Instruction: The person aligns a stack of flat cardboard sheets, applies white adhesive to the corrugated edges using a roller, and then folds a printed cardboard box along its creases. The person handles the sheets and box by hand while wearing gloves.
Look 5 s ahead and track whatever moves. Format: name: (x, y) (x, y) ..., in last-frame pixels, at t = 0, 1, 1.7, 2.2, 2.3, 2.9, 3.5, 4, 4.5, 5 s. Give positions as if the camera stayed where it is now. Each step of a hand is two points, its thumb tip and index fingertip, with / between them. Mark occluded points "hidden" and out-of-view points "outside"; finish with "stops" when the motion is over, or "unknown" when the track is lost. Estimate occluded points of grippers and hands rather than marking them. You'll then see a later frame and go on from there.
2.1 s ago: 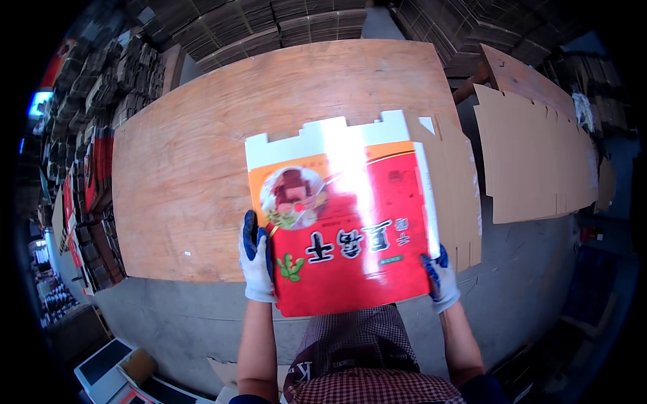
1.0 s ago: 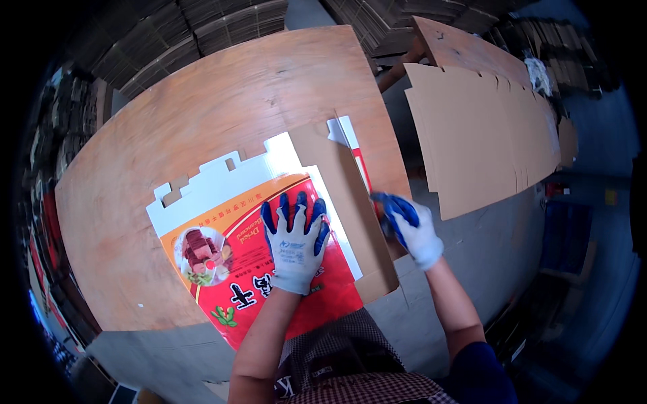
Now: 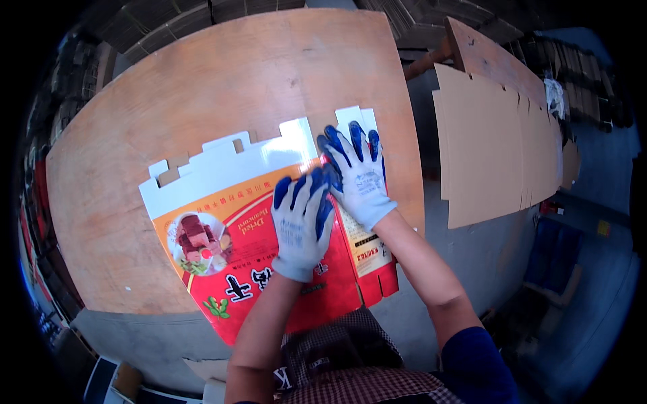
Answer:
red printed cardboard box: (500, 146) (500, 146) (500, 146) (517, 163) (525, 169) (319, 231) (282, 234) (281, 228) (290, 233) (299, 227)
left hand: (330, 212)/(325, 183) (205, 251)/(169, 239) (338, 256)/(336, 219) (346, 255)/(341, 214) (350, 255)/(346, 213) (311, 257)/(302, 228) (193, 255)/(178, 236) (213, 250)/(180, 234) (202, 258)/(184, 241) (336, 220)/(326, 190)
right hand: (331, 169)/(327, 140) (346, 257)/(359, 231) (387, 230)/(407, 210) (435, 200)/(454, 177) (457, 207)/(475, 183) (423, 258)/(426, 233) (384, 257)/(388, 231) (380, 259)/(390, 234) (352, 268)/(373, 239) (415, 238)/(432, 218)

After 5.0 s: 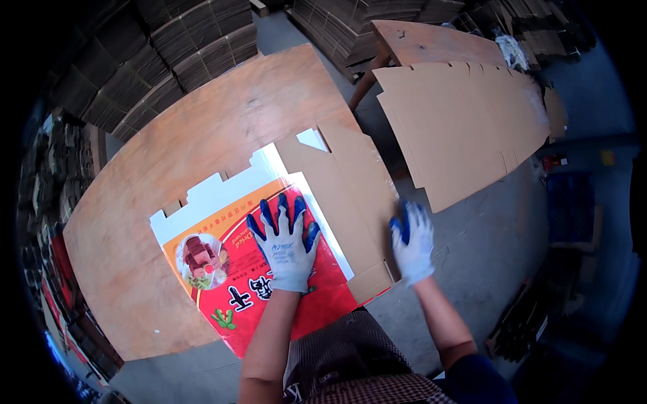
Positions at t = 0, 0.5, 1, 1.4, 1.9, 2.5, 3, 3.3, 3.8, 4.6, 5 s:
red printed cardboard box: (465, 126) (465, 126) (465, 126) (465, 126) (465, 126) (477, 124) (365, 193) (290, 239) (272, 249) (272, 242) (271, 244)
left hand: (313, 230)/(297, 207) (313, 231)/(301, 211) (310, 228)/(296, 206) (308, 226)/(294, 201) (302, 228)/(289, 204) (289, 248)/(282, 227) (265, 267)/(246, 249) (220, 278)/(207, 260) (221, 274)/(196, 262) (313, 237)/(296, 219) (309, 236)/(294, 221)
right hand: (391, 227)/(402, 204) (341, 182)/(336, 160) (305, 179)/(294, 160) (304, 179)/(300, 155) (358, 267)/(360, 243) (442, 172)/(450, 144) (506, 211)/(498, 189) (387, 229)/(383, 213) (352, 264)/(353, 240) (354, 196)/(348, 178) (302, 195)/(289, 161)

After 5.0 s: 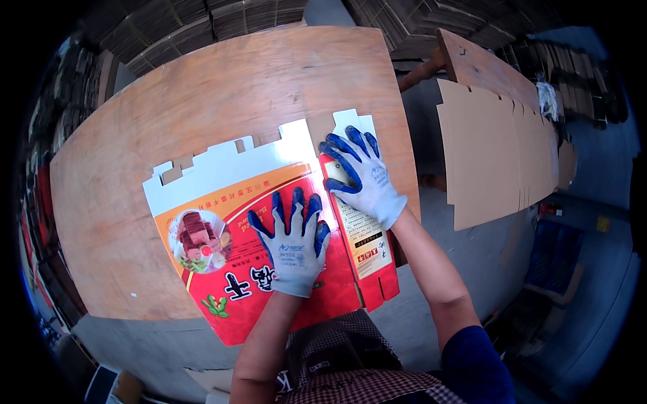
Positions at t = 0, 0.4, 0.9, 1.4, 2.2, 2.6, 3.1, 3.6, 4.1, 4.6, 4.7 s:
red printed cardboard box: (280, 230) (279, 231) (281, 231) (282, 229) (280, 233) (278, 232) (278, 232) (276, 243) (248, 246) (281, 225) (226, 219)
left hand: (324, 232)/(311, 211) (322, 233)/(314, 211) (302, 231)/(280, 204) (202, 239)/(164, 236) (256, 252)/(236, 227) (252, 248)/(232, 225) (234, 246)/(197, 231) (169, 263)/(160, 251) (148, 270)/(146, 256) (293, 250)/(283, 222) (326, 245)/(318, 215)
right hand: (329, 187)/(326, 147) (322, 163)/(325, 137) (345, 256)/(359, 227) (358, 232)/(382, 212) (314, 140)/(321, 111) (319, 234)/(333, 202) (399, 221)/(406, 205) (342, 300)/(382, 263) (327, 298)/(363, 255) (342, 250)/(369, 221) (353, 246)/(378, 218)

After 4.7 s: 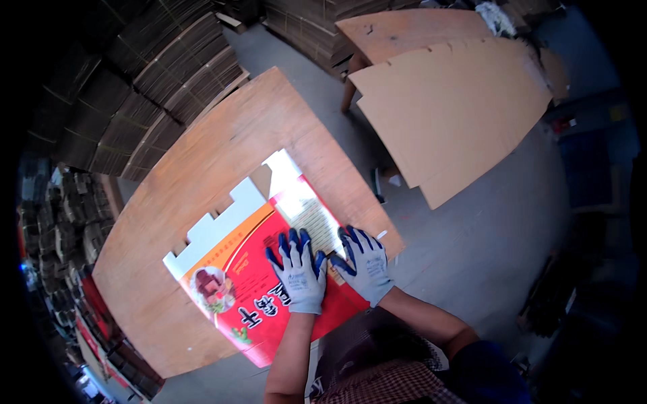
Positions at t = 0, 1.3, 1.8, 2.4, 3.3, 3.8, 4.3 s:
red printed cardboard box: (455, 109) (291, 247) (268, 278) (278, 266) (269, 266) (274, 266) (281, 265)
left hand: (317, 262)/(300, 241) (309, 277)/(289, 258) (212, 321)/(205, 305) (313, 249)/(291, 227) (314, 254)/(297, 237) (306, 253)/(289, 232) (297, 257)/(279, 237)
right hand: (339, 256)/(351, 223) (369, 240)/(363, 213) (356, 272)/(355, 243) (401, 213)/(403, 196) (295, 202)/(284, 183) (322, 258)/(320, 234) (414, 171)/(428, 141)

